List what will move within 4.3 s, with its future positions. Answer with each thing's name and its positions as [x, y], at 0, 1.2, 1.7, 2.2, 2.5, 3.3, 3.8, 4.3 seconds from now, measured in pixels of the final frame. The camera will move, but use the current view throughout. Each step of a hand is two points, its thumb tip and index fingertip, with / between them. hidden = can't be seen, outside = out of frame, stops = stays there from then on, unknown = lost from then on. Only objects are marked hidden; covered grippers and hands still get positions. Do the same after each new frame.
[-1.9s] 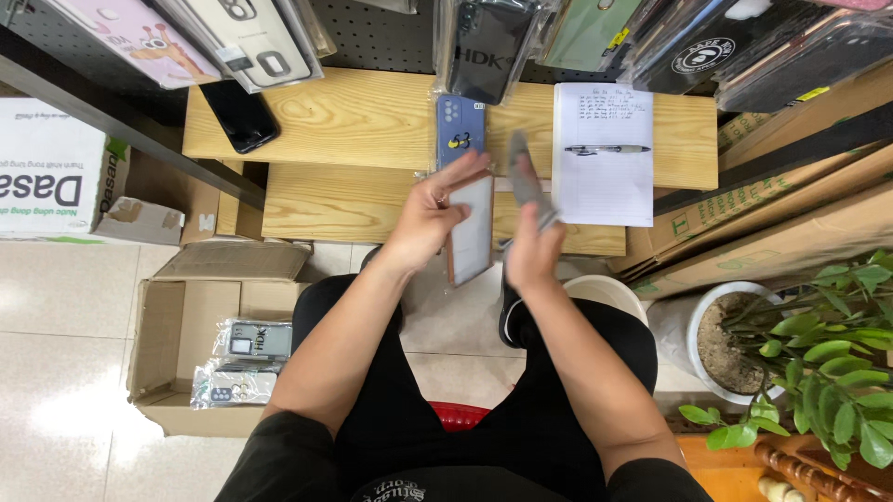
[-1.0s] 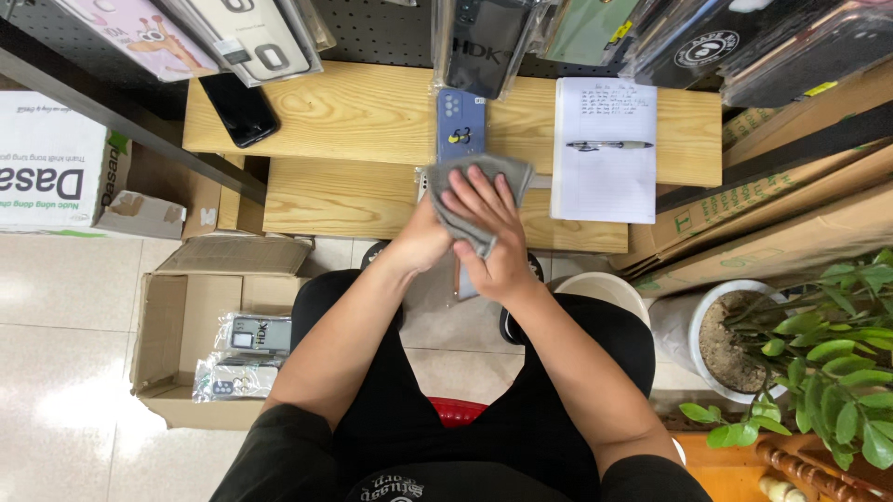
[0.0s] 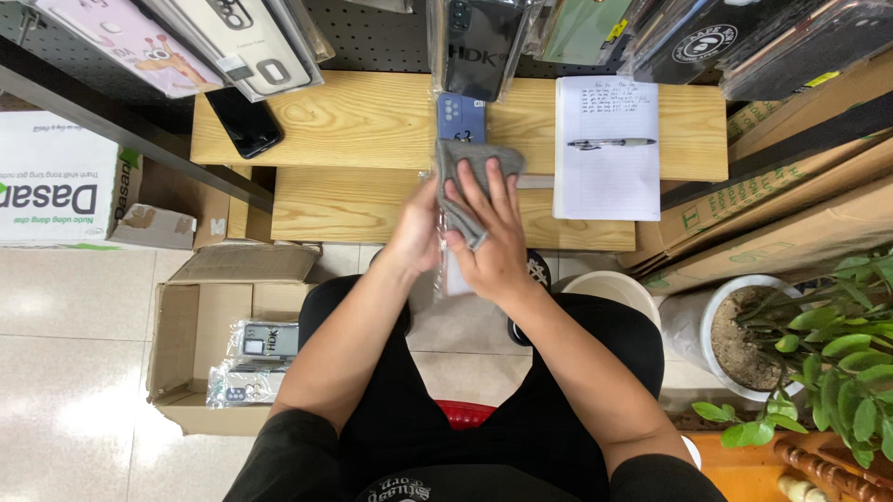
brown phone case in plastic sleeve: [455, 251] [451, 187] [470, 163] [509, 251] [506, 212] [483, 190] [461, 163] [488, 165]
gray cleaning cloth: [477, 185] [527, 187] [473, 215] [546, 162] [566, 163] [516, 178] [533, 183] [480, 206]
left hand: [451, 161]/[477, 167] [427, 161]/[467, 160] [449, 189]/[478, 161] [524, 231]/[534, 193] [500, 231]/[498, 190] [465, 204]/[470, 169] [441, 169]/[455, 143] [451, 178]/[494, 169]
right hand: [446, 231]/[448, 187] [527, 213]/[519, 169] [453, 247]/[454, 193] [540, 183]/[551, 129] [590, 121]/[575, 132] [505, 208]/[509, 160] [530, 228]/[521, 174] [453, 233]/[456, 182]

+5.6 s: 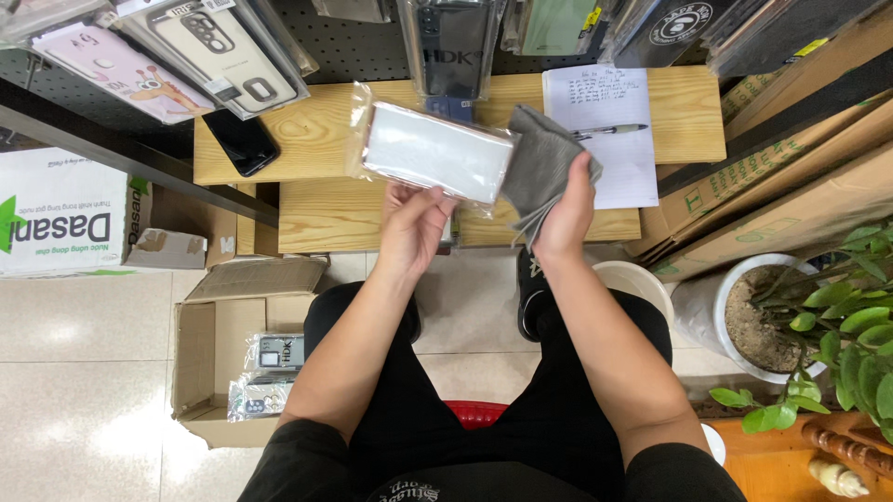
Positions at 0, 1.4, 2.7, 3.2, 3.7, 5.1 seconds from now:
brown phone case in plastic sleeve: [435, 152] [417, 158] [443, 161] [438, 157] [451, 160] [417, 138]
gray cleaning cloth: [541, 170] [492, 179] [552, 168] [528, 182] [539, 177] [509, 192]
left hand: [440, 197]/[419, 163] [452, 189]/[454, 189] [469, 200]/[469, 189] [459, 194]/[461, 199] [479, 196]/[478, 200] [442, 180]/[429, 175]
right hand: [578, 143]/[557, 149] [490, 203]/[484, 164] [587, 152]/[573, 167] [561, 151]/[531, 144] [535, 160]/[540, 150] [523, 167]/[517, 173]

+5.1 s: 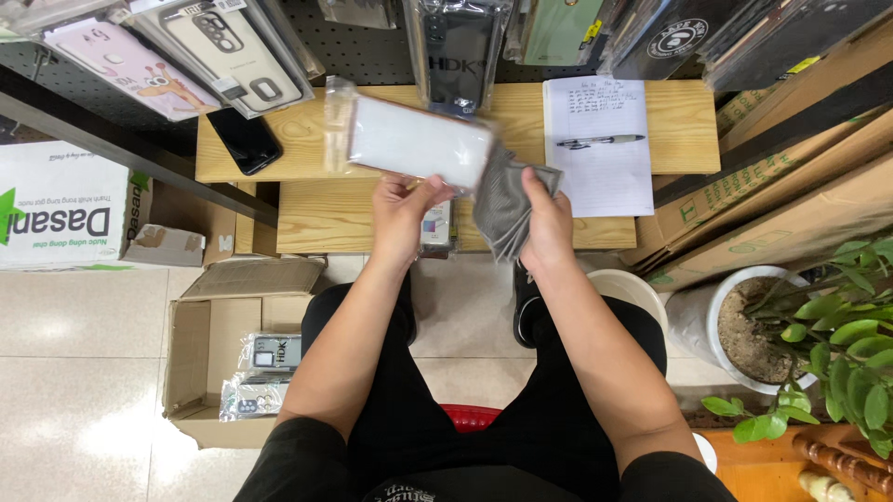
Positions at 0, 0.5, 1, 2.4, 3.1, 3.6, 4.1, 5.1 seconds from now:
brown phone case in plastic sleeve: [419, 144] [418, 163] [484, 252] [455, 140] [446, 134] stops
gray cleaning cloth: [508, 198] [448, 223] [514, 185] [562, 171] [491, 200] [552, 168] [543, 172] [577, 151]
clear phone case with white insert in plastic sleeve: [437, 223] [437, 223] [437, 223] [437, 223] [432, 210] [430, 205] [432, 215] [498, 179]
left hand: [442, 184]/[430, 180] [397, 189]/[423, 147] [517, 246]/[516, 194] [440, 148]/[420, 127] [458, 167]/[457, 180] [461, 237]/[434, 222] [448, 251]/[416, 224] [500, 238]/[494, 180]
right hand: [522, 174]/[516, 180] [431, 279]/[414, 241] [508, 195]/[506, 155] [609, 148]/[591, 158] [520, 177]/[514, 177] [587, 147]/[584, 157] [571, 150]/[561, 156] [594, 144]/[598, 161]

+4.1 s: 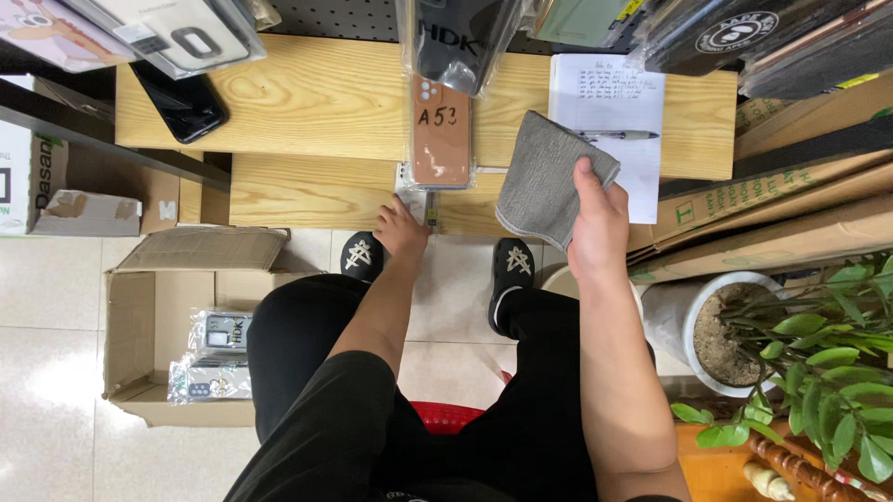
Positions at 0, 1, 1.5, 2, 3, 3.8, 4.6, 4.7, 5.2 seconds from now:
gray cleaning cloth: [550, 179] [593, 159] [506, 178] [453, 217] [469, 210] [413, 250] [530, 191] [523, 191] [475, 205]
clear phone case with white insert in plastic sleeve: [412, 195] [500, 193] [481, 257] [449, 224] [462, 233] [416, 184] [437, 207] [410, 183] [435, 200]
left hand: [427, 235]/[393, 203] [494, 257]/[493, 188] [485, 268]/[503, 202] [401, 191]/[456, 190] [434, 195]/[474, 195] [365, 172]/[445, 186] [397, 187]/[443, 184] [385, 170]/[411, 159] [425, 199]/[429, 169]
right hand: [587, 158]/[571, 160] [618, 158]/[612, 170] [464, 222]/[482, 164] [412, 279]/[404, 235] [456, 232]/[451, 190] [389, 308]/[382, 259] [558, 182]/[556, 192] [528, 223]/[535, 203] [472, 236]/[473, 189]

